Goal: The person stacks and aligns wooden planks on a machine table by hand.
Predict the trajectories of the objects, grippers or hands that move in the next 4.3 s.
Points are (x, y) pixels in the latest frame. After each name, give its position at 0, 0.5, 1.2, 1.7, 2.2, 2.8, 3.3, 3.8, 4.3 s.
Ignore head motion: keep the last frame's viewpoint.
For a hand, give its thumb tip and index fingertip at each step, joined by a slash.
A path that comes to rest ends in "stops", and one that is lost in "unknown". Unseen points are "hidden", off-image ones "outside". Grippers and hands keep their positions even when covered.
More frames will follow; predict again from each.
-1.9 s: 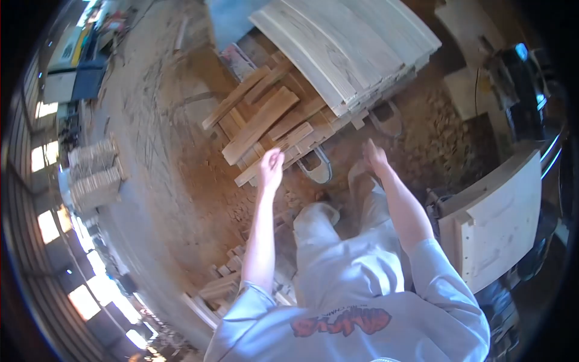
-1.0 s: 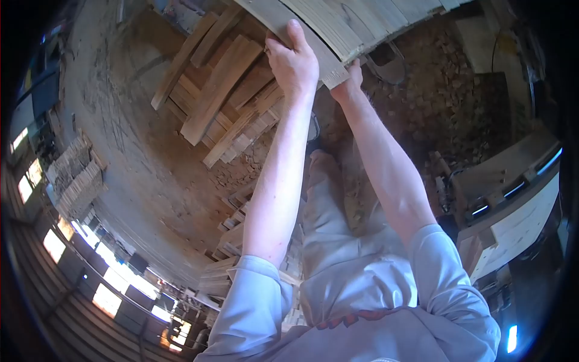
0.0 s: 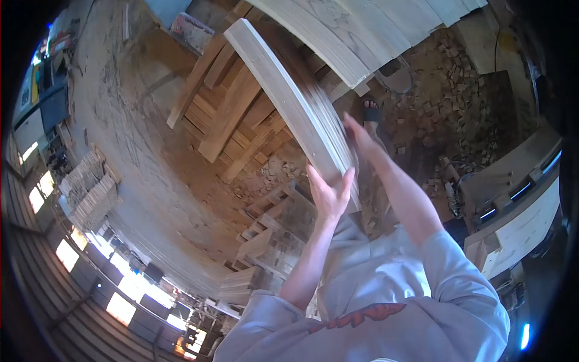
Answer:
bundle of curved wooden planks: (299, 104) (273, 155) outside hidden (525, 289) (524, 274) stops
left hand: (346, 167)/(310, 154) (326, 206)/(295, 202) outside unknown
right hand: (344, 115)/(332, 124) (304, 140)/(308, 142) (413, 335)/(419, 276) (512, 303)/(518, 273) (508, 291)/(501, 265) (497, 284)/(492, 280) (488, 291)/(484, 284) (487, 287)/(483, 276) (490, 285)/(489, 278)

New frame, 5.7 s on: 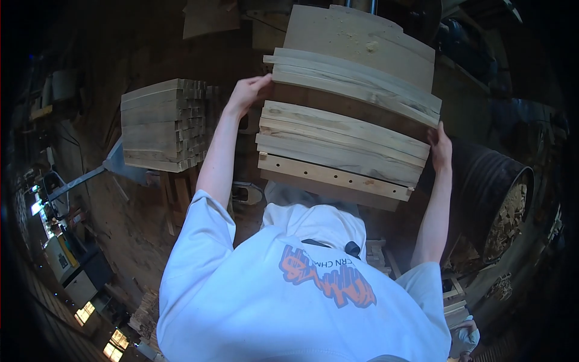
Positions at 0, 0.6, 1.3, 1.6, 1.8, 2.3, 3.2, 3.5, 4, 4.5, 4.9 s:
bundle of curved wooden planks: (346, 131) (347, 133) (351, 126) (353, 128) (354, 131) (356, 135) (348, 127) (358, 66) outside outside outside
sliding saw table with wooden fence: (348, 101) (348, 101) (348, 101) (348, 101) (348, 101) (348, 101) (348, 101) (348, 101) outside outside outside
left hand: (270, 76)/(274, 80) (266, 86)/(270, 85) (266, 73)/(271, 73) (270, 74)/(272, 74) (272, 74)/(274, 73) (258, 124)/(260, 116) (361, 86)/(356, 74) (369, 49)/(365, 31) outside outside outside
right hand: (442, 122)/(432, 123) (431, 124)/(424, 127) (430, 124)/(424, 124) (430, 126)/(424, 125) (430, 125)/(423, 124) (420, 162)/(415, 157) (330, 161)/(343, 148) (342, 107)/(355, 93) (358, 10)/(368, 1) outside outside

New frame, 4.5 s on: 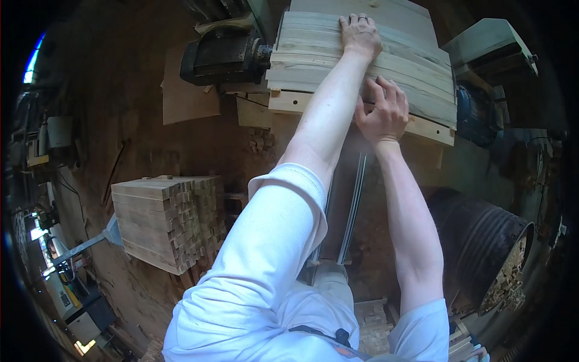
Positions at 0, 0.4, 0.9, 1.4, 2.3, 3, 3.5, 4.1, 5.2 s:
bundle of curved wooden planks: (362, 65) (365, 42) (370, 43) (371, 183) (350, 259) (358, 263) (399, 301) (435, 358) hidden
small bundle of curved wooden planks: hidden hidden hidden hidden (341, 300) (356, 305) (412, 352) outside hidden
sliding saw table with wooden fence: (364, 41) (362, 20) (364, 17) (362, 109) (327, 186) stops
left hand: (375, 31)/(366, 20) (374, 15)/(365, 3) (378, 17)/(367, 3) (372, 147)/(366, 121) (344, 267)/(351, 244) (316, 285)/(345, 253) (362, 331)/(379, 295) outside/(439, 352) (405, 360)/(404, 358)
right hand: (360, 97)/(371, 82) (355, 67)/(377, 47) (351, 69)/(381, 46) (329, 231)/(367, 204) (415, 250)/(427, 241) (360, 316)/(364, 309) outside/(412, 360) outside (383, 361)/(378, 355)

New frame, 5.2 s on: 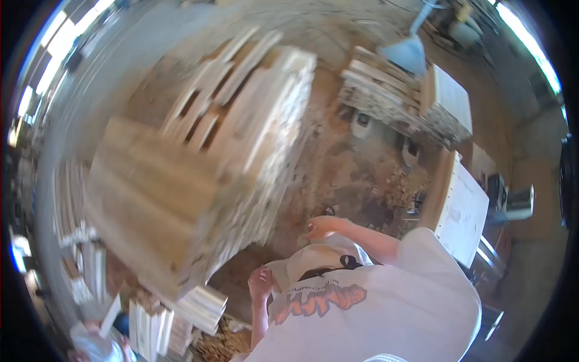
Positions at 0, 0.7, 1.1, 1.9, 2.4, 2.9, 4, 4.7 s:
bundle of curved wooden planks: hidden (431, 90) (431, 90) (421, 101) (429, 106) (480, 129) (482, 208) (478, 205)
curved wooden plank: hidden hidden hidden hidden hidden hidden (457, 207) (452, 196)
left hand: (268, 270)/(266, 268) (378, 117)/(376, 114) (427, 96)/(422, 95) (429, 109)/(420, 104) (428, 110)/(424, 98) (469, 98)/(473, 101) (479, 208)/(486, 209) (464, 161)/(460, 161)
right hand: (305, 235)/(311, 228) (425, 129)/(416, 133) (433, 125)/(423, 127) (411, 129)/(403, 128) (412, 122)/(402, 120) (460, 132)/(454, 127) (458, 241)/(454, 251) (440, 247)/(433, 246)

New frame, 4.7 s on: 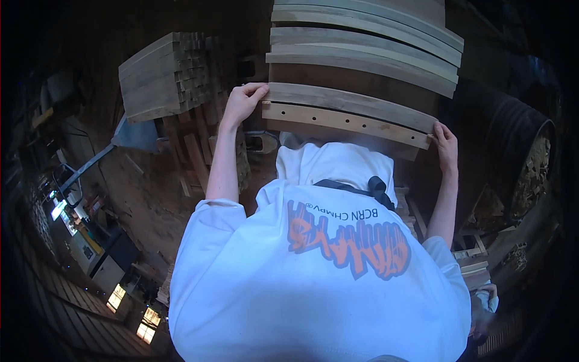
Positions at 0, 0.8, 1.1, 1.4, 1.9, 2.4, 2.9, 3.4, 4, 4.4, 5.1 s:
bundle of curved wooden planks: (364, 41) (364, 41) (364, 41) (364, 41) (365, 35) (370, 31) (370, 31) (367, 35) (351, 94) (354, 93) (354, 84)
curved wooden plank: (351, 103) (343, 109) (216, 101) (51, 199) hidden hidden hidden hidden hidden hidden hidden
left hand: (266, 88)/(266, 87) (268, 145)/(251, 112) (142, 243)/(102, 236) (50, 218)/(44, 213) (227, 59)/(225, 53) (268, 75)/(264, 70) (263, 84)/(268, 81) (276, 35)/(275, 38) (259, 67)/(264, 65) (258, 56)/(269, 60) (259, 51)/(265, 52)
right hand: (438, 123)/(432, 121) (440, 110)/(433, 125) (372, 59)/(366, 52) (260, 127)/(260, 116) (435, 81)/(448, 83) (439, 114)/(437, 110) (435, 135)/(433, 127) (452, 65)/(449, 67) (443, 103)/(435, 102) (445, 97)/(434, 100) (442, 100)/(437, 95)

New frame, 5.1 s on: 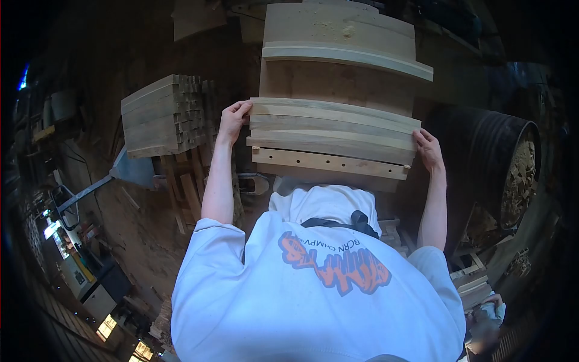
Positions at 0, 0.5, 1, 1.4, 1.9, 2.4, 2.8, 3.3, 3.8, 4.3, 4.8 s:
bundle of curved wooden planks: (333, 127) (335, 125) (335, 121) (334, 118) (332, 121) (337, 38) outside outside outside (346, 8) (356, 84)
sliding saw table with wooden fence: (337, 83) (337, 83) (337, 83) (337, 83) (337, 83) (334, 4) outside outside outside outside (358, 59)
left hand: (249, 100)/(254, 101) (261, 45)/(261, 47) (252, 84)/(256, 84) (252, 82)/(261, 81) (339, 97)/(339, 86) (340, 18)/(340, 8) outside outside outside outside (343, 64)/(343, 49)
right hand: (415, 131)/(412, 127) (428, 69)/(423, 73) (416, 115)/(412, 112) (416, 115)/(410, 114) (314, 154)/(329, 138) (321, 60)/(337, 45) outside outside outside (321, 18)/(347, 0) (309, 121)/(343, 95)

